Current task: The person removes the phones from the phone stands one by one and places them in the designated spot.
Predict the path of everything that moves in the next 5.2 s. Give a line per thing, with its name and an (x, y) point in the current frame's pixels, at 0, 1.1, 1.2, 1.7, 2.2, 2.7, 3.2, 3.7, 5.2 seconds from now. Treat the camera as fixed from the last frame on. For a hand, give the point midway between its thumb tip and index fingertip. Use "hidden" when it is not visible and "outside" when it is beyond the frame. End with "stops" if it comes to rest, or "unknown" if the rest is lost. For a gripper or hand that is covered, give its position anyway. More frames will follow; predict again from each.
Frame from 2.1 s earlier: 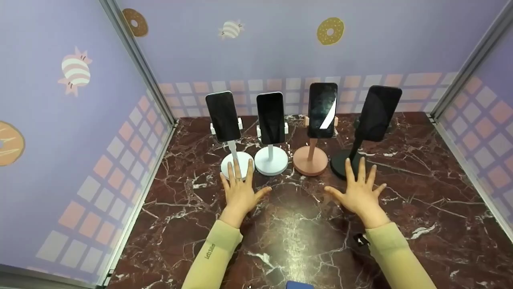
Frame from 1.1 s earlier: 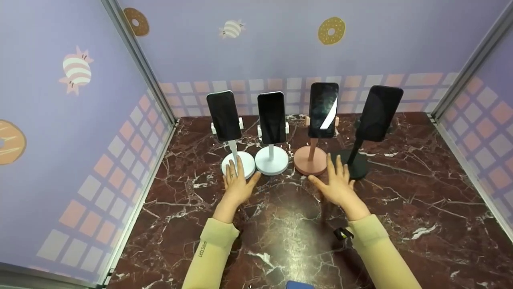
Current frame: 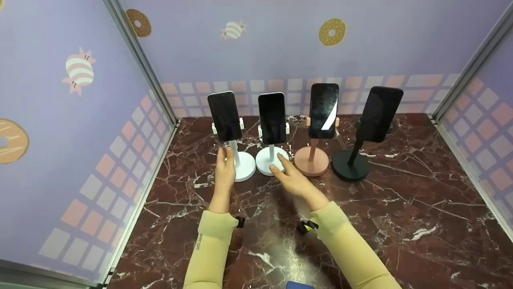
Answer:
smartphone with pale green edges: (225, 116) (225, 116) (225, 116) (225, 116) (224, 116) (224, 118) (222, 122) (224, 129) (300, 147)
white phone stand: (236, 153) (236, 153) (236, 153) (236, 153) (235, 152) (235, 153) (232, 158) (234, 166) (295, 181)
left hand: (222, 143) (209, 124) (209, 123) (210, 121) (211, 123) (211, 124) (209, 129) (210, 136) (282, 152)
right hand: (272, 156) (241, 131) (241, 128) (238, 120) (237, 119) (236, 120) (235, 124) (237, 132) (312, 151)

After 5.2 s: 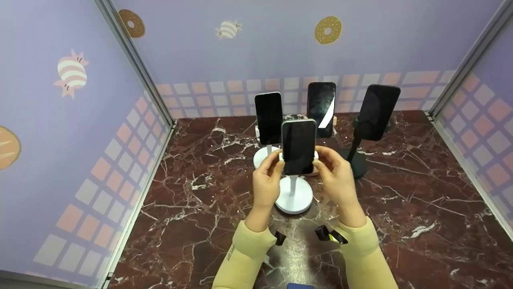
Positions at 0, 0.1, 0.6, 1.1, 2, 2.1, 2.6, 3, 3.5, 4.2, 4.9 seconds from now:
right hand: (310, 151) (313, 152) (317, 154) (318, 152) (313, 130) (305, 126) (285, 124) (280, 129) (285, 127) (288, 127) (289, 128)

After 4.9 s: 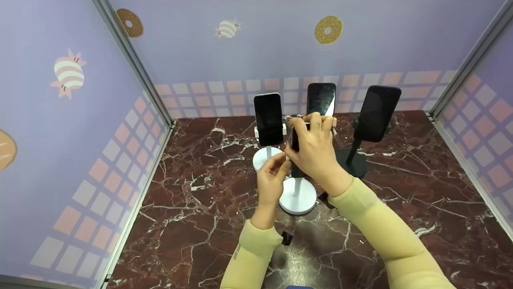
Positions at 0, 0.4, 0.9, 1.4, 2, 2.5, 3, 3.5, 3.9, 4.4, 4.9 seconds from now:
smartphone with pale green edges: (306, 150) (306, 150) (306, 151) (306, 152) (307, 152) (308, 154) (305, 155) (304, 155) (302, 156) (304, 160) (309, 164)
right hand: (289, 130) (289, 130) (289, 131) (289, 131) (290, 133) (292, 134) (289, 136) (289, 135) (287, 137) (289, 141) (294, 145)

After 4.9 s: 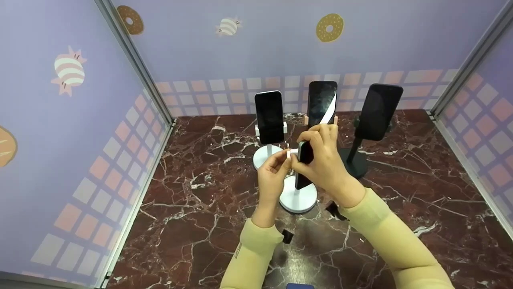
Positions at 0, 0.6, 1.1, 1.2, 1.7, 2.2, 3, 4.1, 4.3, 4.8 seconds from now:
smartphone with pale green edges: (310, 162) (320, 165) (331, 167) (335, 168) (345, 172) (354, 178) (362, 189) (344, 212) (342, 213) (339, 213)
left hand: (288, 152) (288, 152) (288, 152) (287, 152) (287, 153) (287, 154) (297, 165) stops
right hand: (295, 143) (306, 146) (318, 147) (321, 147) (333, 152) (343, 158) (349, 167) (328, 190) (326, 191) (323, 193)

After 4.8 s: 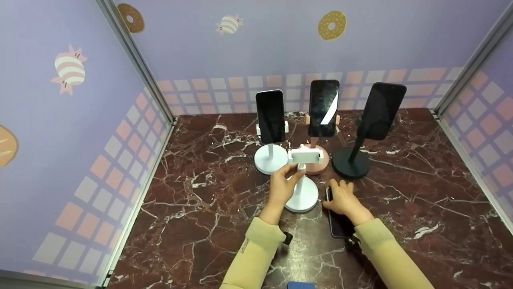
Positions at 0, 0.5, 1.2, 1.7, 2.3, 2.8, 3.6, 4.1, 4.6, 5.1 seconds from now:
white phone stand: (301, 177) (301, 178) (290, 177) (271, 178) (246, 168) (233, 154) (229, 147) stops
left hand: (300, 165) (299, 165) (288, 163) (267, 163) (240, 152) (226, 140) (222, 132) stops

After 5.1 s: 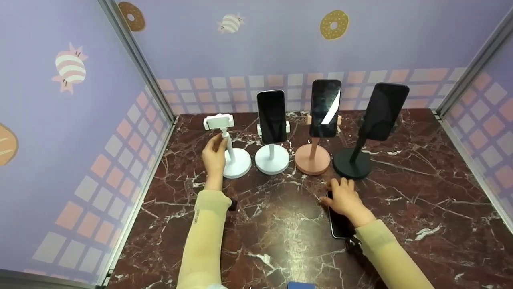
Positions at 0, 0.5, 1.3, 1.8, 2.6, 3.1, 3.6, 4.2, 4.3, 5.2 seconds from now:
smartphone with white edges: (272, 116) (272, 116) (272, 116) (272, 116) (272, 116) (272, 116) (272, 116) (271, 120) (271, 121) (288, 137)
white phone stand: (272, 150) (272, 150) (272, 150) (272, 150) (272, 150) (271, 151) (271, 152) (272, 157) (272, 158) (284, 180)
left hand: (221, 134) (218, 136) (239, 134) (252, 130) (256, 125) (256, 125) (256, 124) (254, 128) (255, 129) (270, 146)
right hand: (322, 189) (316, 175) (298, 150) (288, 136) (284, 120) (283, 121) (281, 121) (282, 124) (283, 126) (300, 142)

